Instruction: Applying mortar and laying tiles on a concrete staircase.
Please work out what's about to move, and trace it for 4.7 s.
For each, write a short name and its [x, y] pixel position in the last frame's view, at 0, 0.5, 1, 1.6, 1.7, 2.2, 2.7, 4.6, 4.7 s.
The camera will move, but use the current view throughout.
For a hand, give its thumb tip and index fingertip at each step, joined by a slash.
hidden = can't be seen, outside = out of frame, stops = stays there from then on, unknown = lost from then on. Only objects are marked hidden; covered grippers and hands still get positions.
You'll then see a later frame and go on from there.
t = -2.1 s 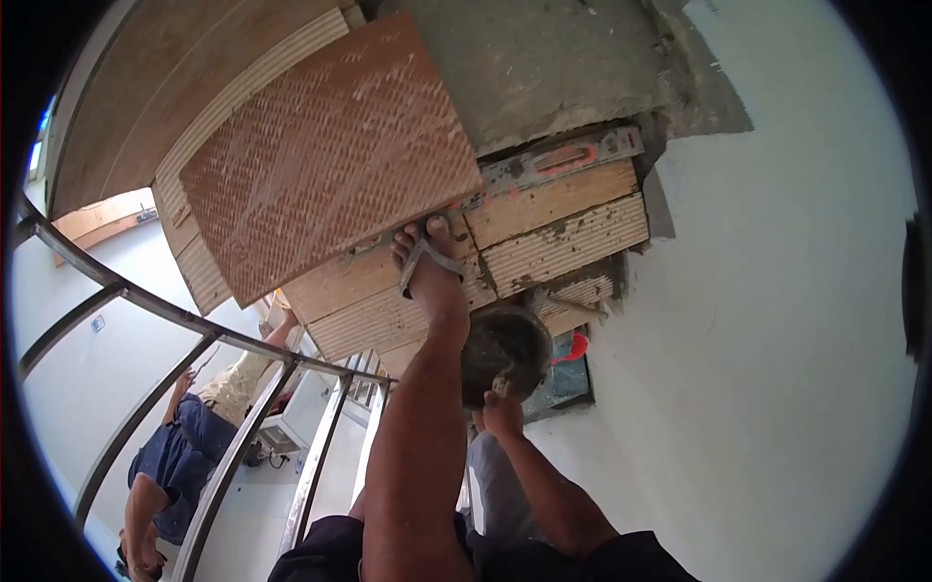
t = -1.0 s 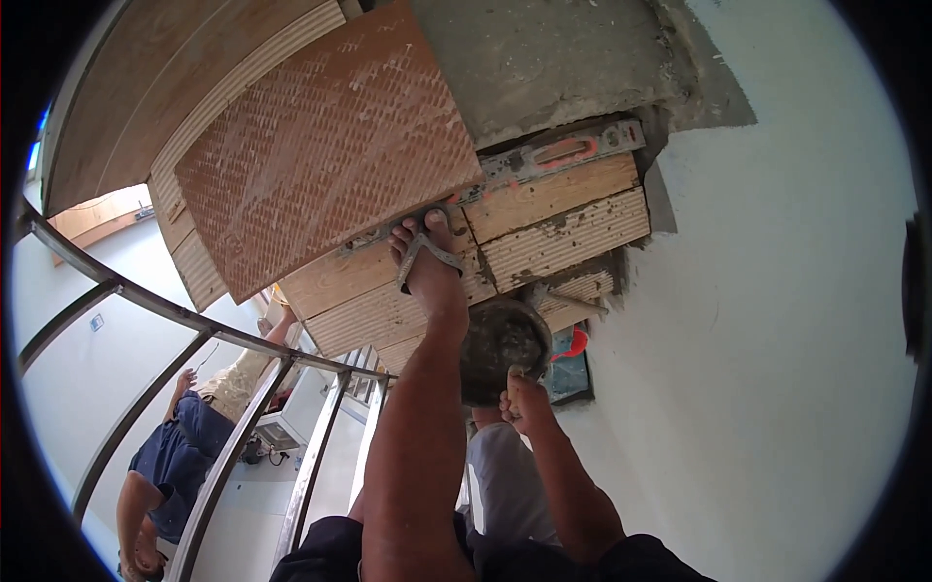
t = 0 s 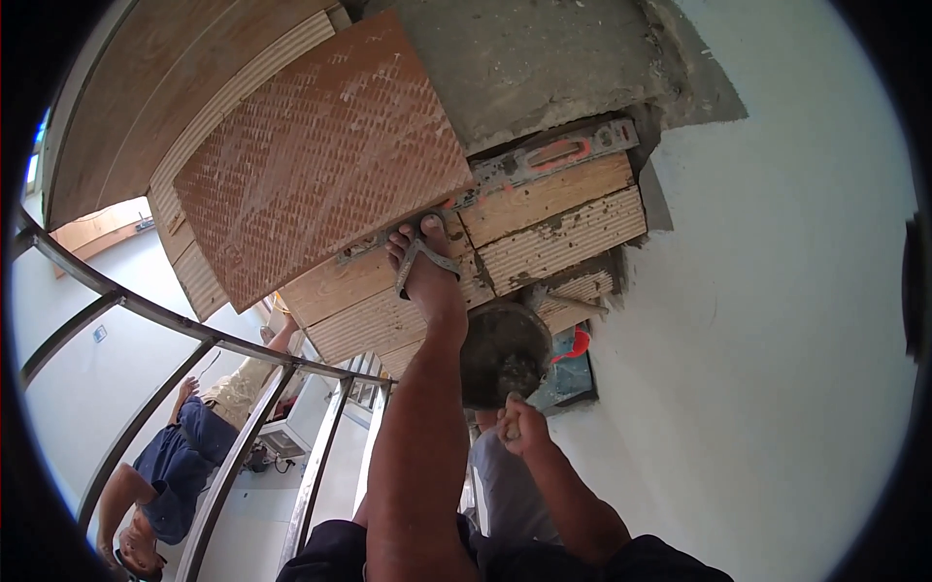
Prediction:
wooden-handled trowel: [515, 387] [510, 386] [497, 382] [506, 388] [507, 388] [492, 388] [485, 385] [487, 362] [489, 359]
right hand: [509, 398]/[507, 401] [499, 392]/[503, 401] [469, 404]/[480, 399] [498, 397]/[503, 404] [494, 399]/[500, 406] [471, 414]/[477, 409] [467, 410]/[471, 411] [478, 391]/[483, 389] [482, 390]/[486, 387]

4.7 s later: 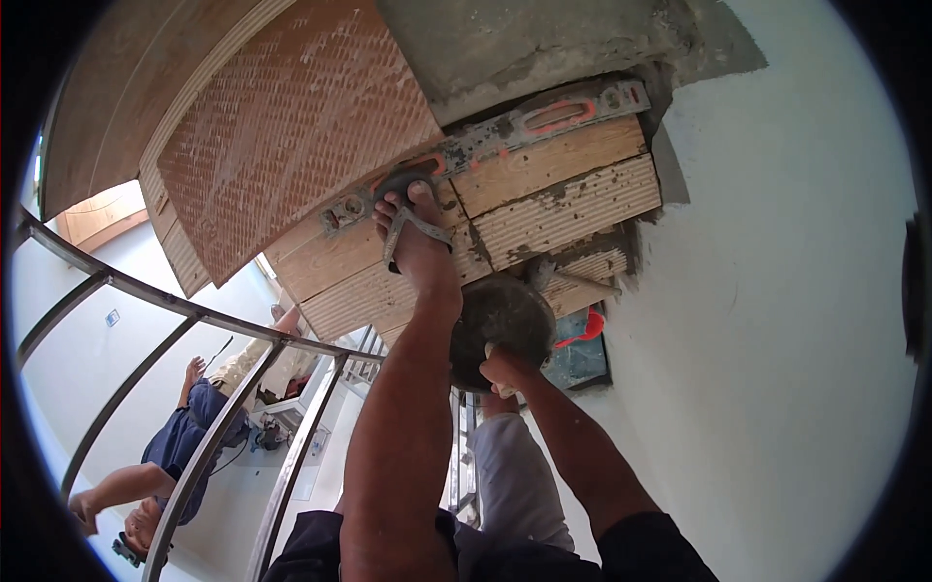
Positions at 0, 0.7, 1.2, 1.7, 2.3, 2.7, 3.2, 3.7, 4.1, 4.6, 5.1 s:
wooden-handled trowel: [492, 339] [504, 360] [504, 357] [493, 358] [507, 356] [510, 351] [512, 334] [508, 353] [501, 360] [496, 354] [498, 379]
right hand: [483, 372]/[489, 368] [506, 401]/[519, 393] [480, 378]/[487, 384] [484, 399]/[498, 383] [489, 370]/[497, 378] [495, 381]/[499, 387] [510, 360]/[518, 356] [512, 382]/[520, 373] [484, 397]/[488, 399] [480, 374]/[488, 380] [487, 428]/[494, 419]

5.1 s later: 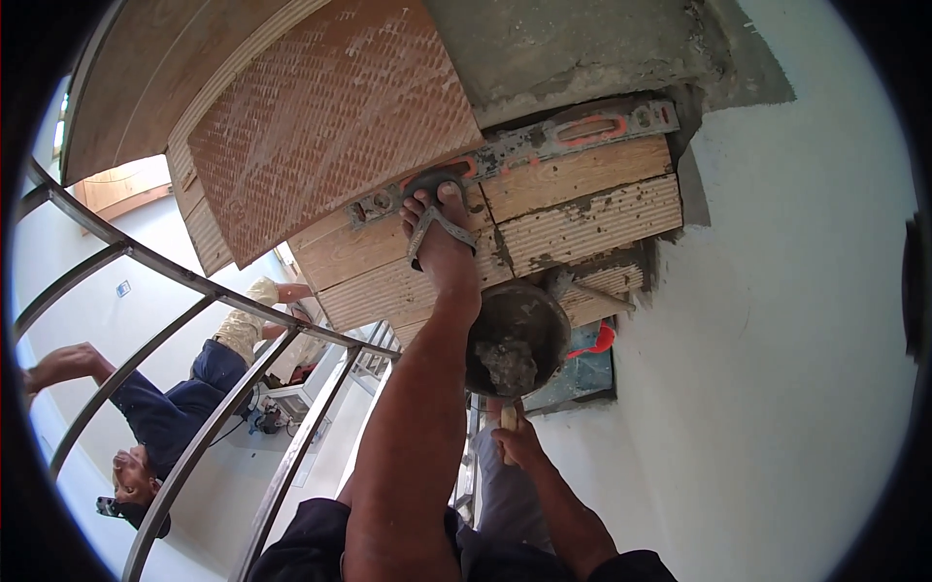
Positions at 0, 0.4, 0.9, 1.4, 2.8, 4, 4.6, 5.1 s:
wooden-handled trowel: [508, 383] [552, 390] [548, 402] [633, 310] [464, 148] [478, 166] [498, 189] [498, 203]
large tile with textured terracotta back: [329, 116] [329, 116] [327, 122] [332, 126] [309, 135] [296, 146] [302, 151] [293, 153]
left hand: [448, 193]/[414, 198] [420, 230]/[410, 222] [343, 200]/[395, 199] [333, 197]/[396, 188] [311, 207]/[386, 184] [308, 208]/[394, 210] [322, 228]/[388, 212] [312, 225]/[373, 217]
right hand: [492, 430]/[500, 422] [533, 452]/[541, 444] [536, 455]/[541, 446] [590, 424]/[599, 388] [468, 246]/[499, 213] [460, 277]/[496, 258] [478, 278]/[513, 264] [477, 301]/[514, 285]

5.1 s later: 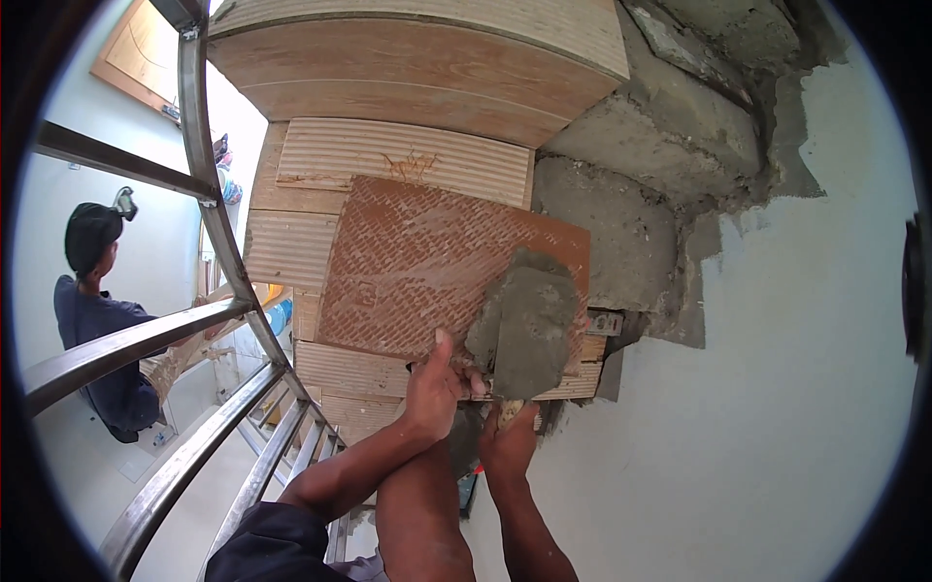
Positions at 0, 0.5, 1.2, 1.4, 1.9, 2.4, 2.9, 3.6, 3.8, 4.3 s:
wooden-handled trowel: [527, 352] [525, 378] [580, 337] [530, 335] [598, 347] [537, 298] [524, 270] [572, 266] [569, 267] [614, 307]
left hand: [440, 330]/[473, 340] [437, 330]/[471, 361] [419, 330]/[460, 359] [412, 329]/[456, 338] [412, 328]/[458, 328] [422, 324]/[471, 325] [424, 314]/[470, 312] [421, 314]/[467, 310] [419, 316]/[464, 312] [413, 318]/[442, 313]
right hand: [492, 408]/[517, 404] [495, 425]/[520, 424] [579, 414]/[575, 409] [574, 374]/[572, 391] [620, 390]/[627, 400] [584, 330]/[609, 314] [567, 291]/[601, 296] [613, 305]/[629, 318] [615, 306]/[624, 319] [646, 348]/[648, 362]

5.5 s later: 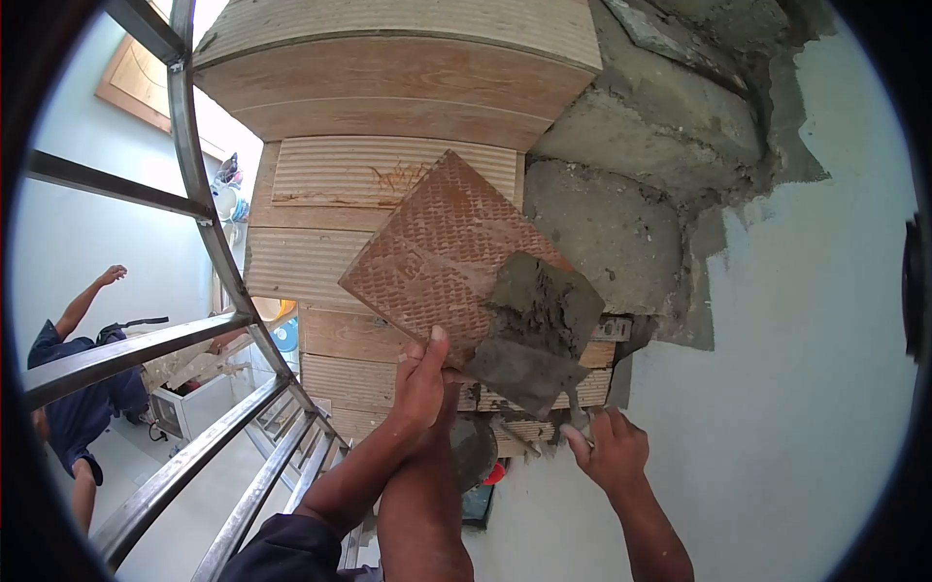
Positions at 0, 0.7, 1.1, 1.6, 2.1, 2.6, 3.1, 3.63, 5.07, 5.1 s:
wooden-handled trowel: [539, 384] [508, 274] [513, 265] [571, 287] [529, 277] [564, 275] [603, 294] [595, 342] [575, 254] [577, 253]
left hand: [435, 327]/[458, 327] [451, 332]/[466, 340] [446, 322]/[459, 344] [445, 321]/[454, 347] [445, 323]/[454, 351] [442, 322]/[449, 344] [424, 321]/[470, 331] [410, 317]/[453, 339] [430, 317]/[449, 360] [431, 317]/[449, 361]
right hand: [561, 430]/[591, 413] [531, 321]/[566, 310] [548, 299]/[587, 318] [614, 321]/[640, 347] [568, 326]/[598, 332] [601, 307]/[636, 327] [635, 343]/[636, 369] [631, 376]/[633, 389] [619, 266]/[642, 310] [622, 264]/[644, 309]

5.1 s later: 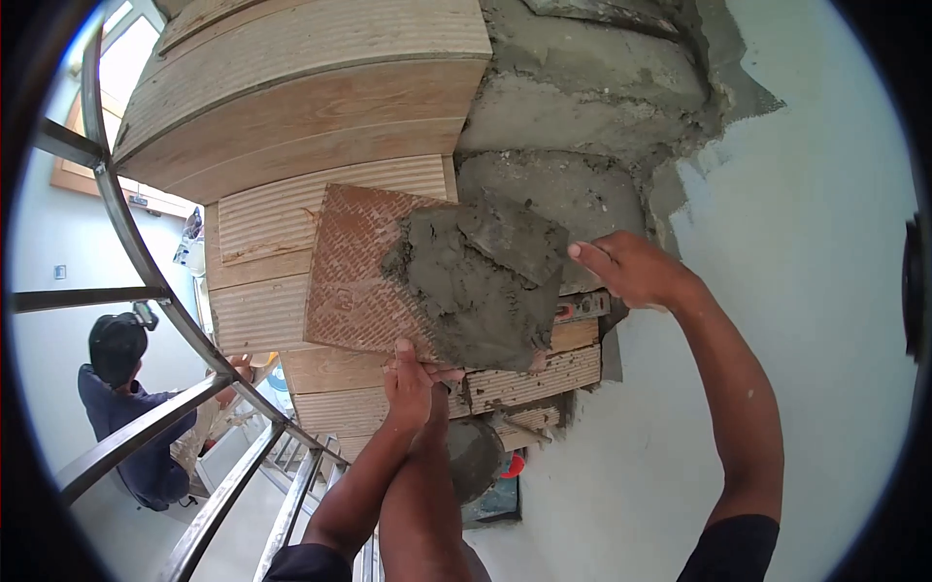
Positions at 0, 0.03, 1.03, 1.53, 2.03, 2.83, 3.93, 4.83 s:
wooden-handled trowel: [524, 243] [526, 242] [490, 305] [565, 374] [532, 481] [463, 448] [450, 457] [430, 450]
left hand: [398, 337]/[426, 374] [398, 337]/[426, 375] [417, 341]/[456, 336] [412, 341]/[448, 335] [368, 369]/[392, 354] [441, 338]/[400, 327] [437, 338]/[407, 330] [436, 338]/[407, 332]
right hand: [571, 246]/[608, 284] [573, 243]/[609, 282] [504, 339]/[497, 363] [591, 433]/[610, 430] [518, 531]/[526, 525] [460, 470]/[468, 460] [450, 484]/[455, 470] [419, 472]/[425, 463]

